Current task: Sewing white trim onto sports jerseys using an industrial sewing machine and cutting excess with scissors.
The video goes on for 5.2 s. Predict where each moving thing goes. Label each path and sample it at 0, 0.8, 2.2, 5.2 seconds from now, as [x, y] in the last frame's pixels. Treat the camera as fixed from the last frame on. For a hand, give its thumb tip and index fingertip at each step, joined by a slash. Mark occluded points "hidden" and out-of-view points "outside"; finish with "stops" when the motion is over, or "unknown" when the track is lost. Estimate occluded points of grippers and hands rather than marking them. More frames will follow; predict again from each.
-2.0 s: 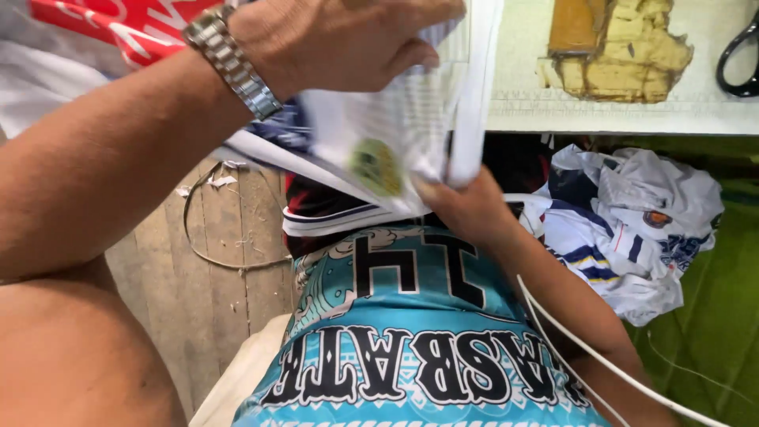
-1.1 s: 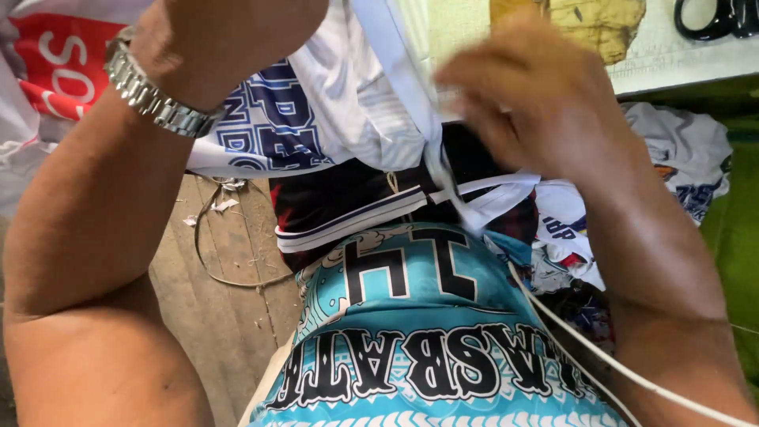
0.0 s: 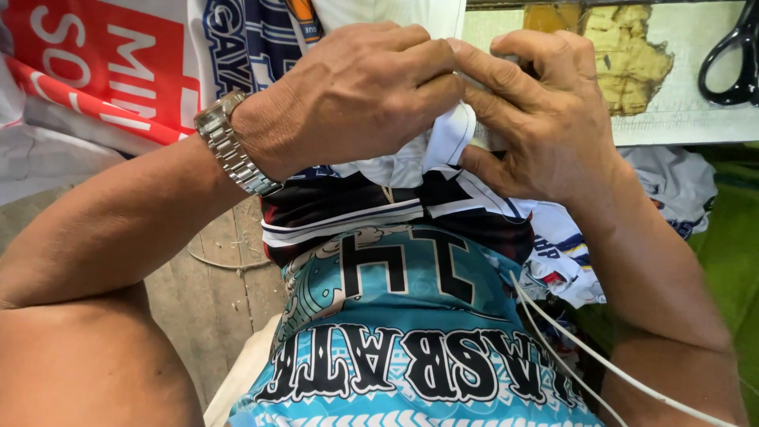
white printed sports jersey: [225, 59] [242, 37] [284, 128] [179, 44]
white trim strip: [451, 125] [452, 109] [469, 75] [444, 72]
left hand: [444, 74]/[428, 97] [462, 83]/[453, 69] [377, 25]/[380, 13] [428, 32]/[447, 40]
right hand: [451, 157]/[453, 78] [444, 150]/[452, 75] [495, 87]/[476, 13] [440, 104]/[452, 32]

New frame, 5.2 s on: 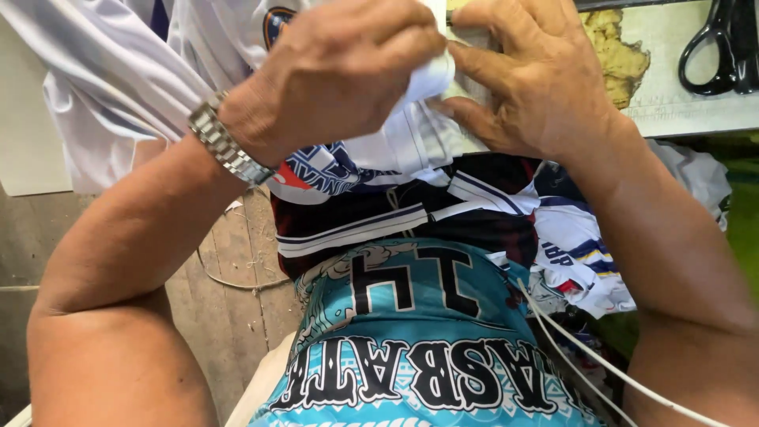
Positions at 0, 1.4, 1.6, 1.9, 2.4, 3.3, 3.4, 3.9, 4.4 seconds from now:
white printed sports jersey: [196, 65] [285, 133] [184, 81] [211, 90] [201, 111] [220, 96] [225, 91] [221, 101] [204, 75]
white trim strip: [429, 77] [417, 81] [406, 115] [406, 113] [409, 147] [428, 147] [434, 154] [416, 153] [444, 107]
right hand: [427, 107]/[435, 43] [447, 39]/outside [443, 105]/[430, 36] [451, 178]/[438, 149] [438, 236]/[436, 239] [425, 215]/[415, 196] [458, 245]/[437, 234] [467, 251]/[483, 229] [452, 51]/outside

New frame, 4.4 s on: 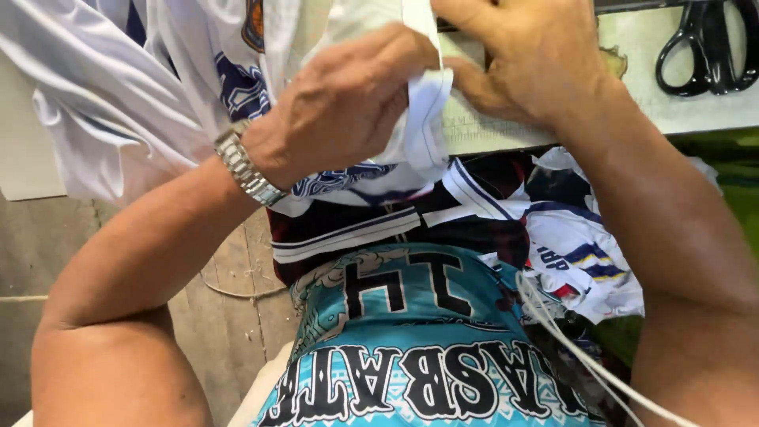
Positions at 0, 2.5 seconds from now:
white printed sports jersey: [196, 83] [187, 133]
white trim strip: [427, 113] [413, 147]
left hand: [416, 68]/[426, 68] [395, 104]/[385, 89]
right hand: [436, 60]/outside [442, 207]/[446, 174]

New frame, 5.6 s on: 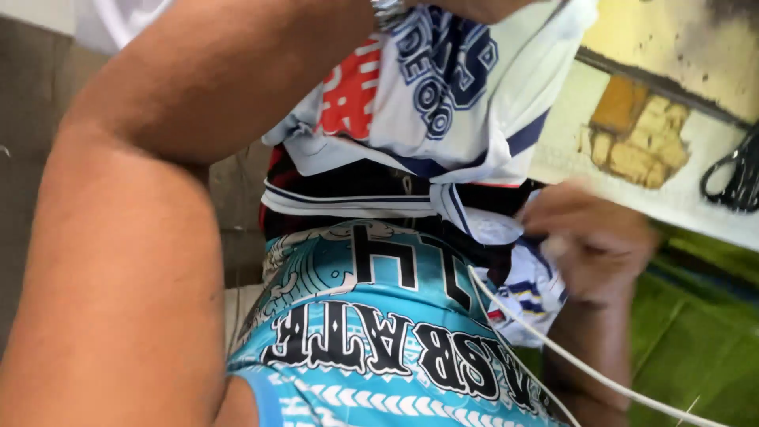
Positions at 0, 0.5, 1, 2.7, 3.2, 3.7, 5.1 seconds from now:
white printed sports jersey: hidden hidden [376, 122] [395, 100] outside [312, 39] [322, 15]
white trim strip: hidden [445, 139] [472, 155] [522, 103] [532, 126] [524, 121] [532, 116]
right hand: [549, 238]/[534, 234] [430, 186]/[424, 181] [474, 249]/[462, 239] [561, 107]/[593, 49] [554, 127]/[561, 80] [504, 165]/[524, 117] [528, 178]/[550, 120]

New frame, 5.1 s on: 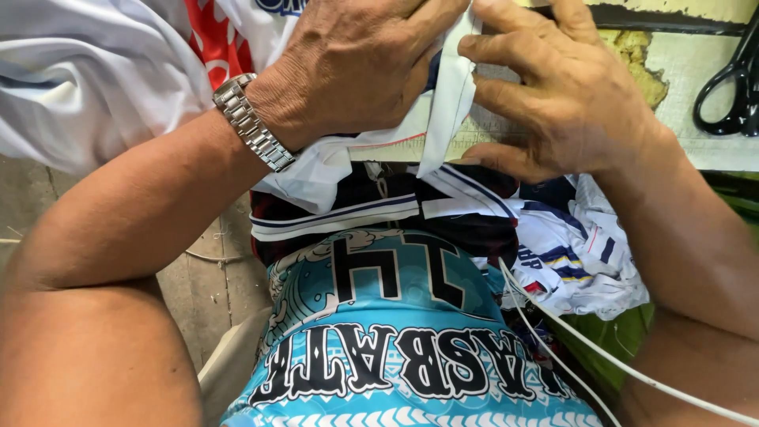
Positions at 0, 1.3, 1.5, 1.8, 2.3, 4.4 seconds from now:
white printed sports jersey: [190, 65] [166, 8] outside outside [163, 70] [206, 131]
white trim strip: [448, 95] [451, 64] [449, 60] [441, 81] [448, 96] [417, 120]
black scissors: [729, 89] [729, 89] [729, 89] [729, 89] [729, 89] [607, 239]
left hand: [413, 35]/outside [420, 93]/[405, 88] [413, 91]/[396, 87] [410, 94]/[398, 91] [416, 72]/[398, 79] [382, 156]/[397, 170]
right hand: [463, 162]/[478, 91] [449, 171]/[461, 101] [443, 141]/[451, 123] [476, 138]/[471, 113] [488, 235]/[486, 190] [702, 274]/[658, 281]

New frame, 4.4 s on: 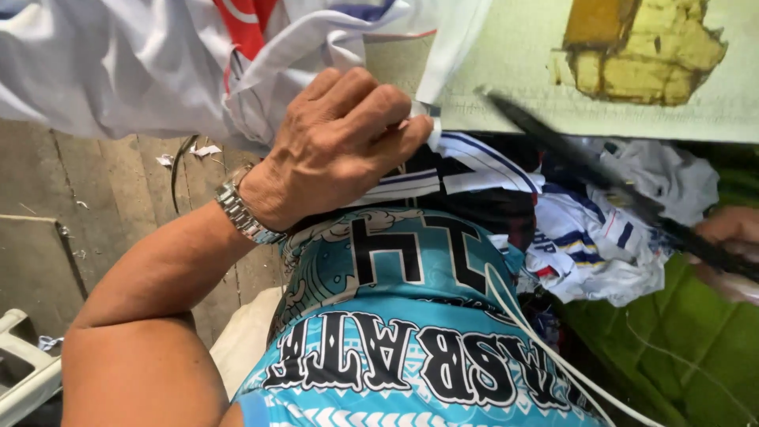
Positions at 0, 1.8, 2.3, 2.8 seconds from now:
white printed sports jersey: [202, 59] hidden outside outside
white trim strip: [448, 53] hidden outside [496, 33]
black scissors: [646, 208] hidden outside outside

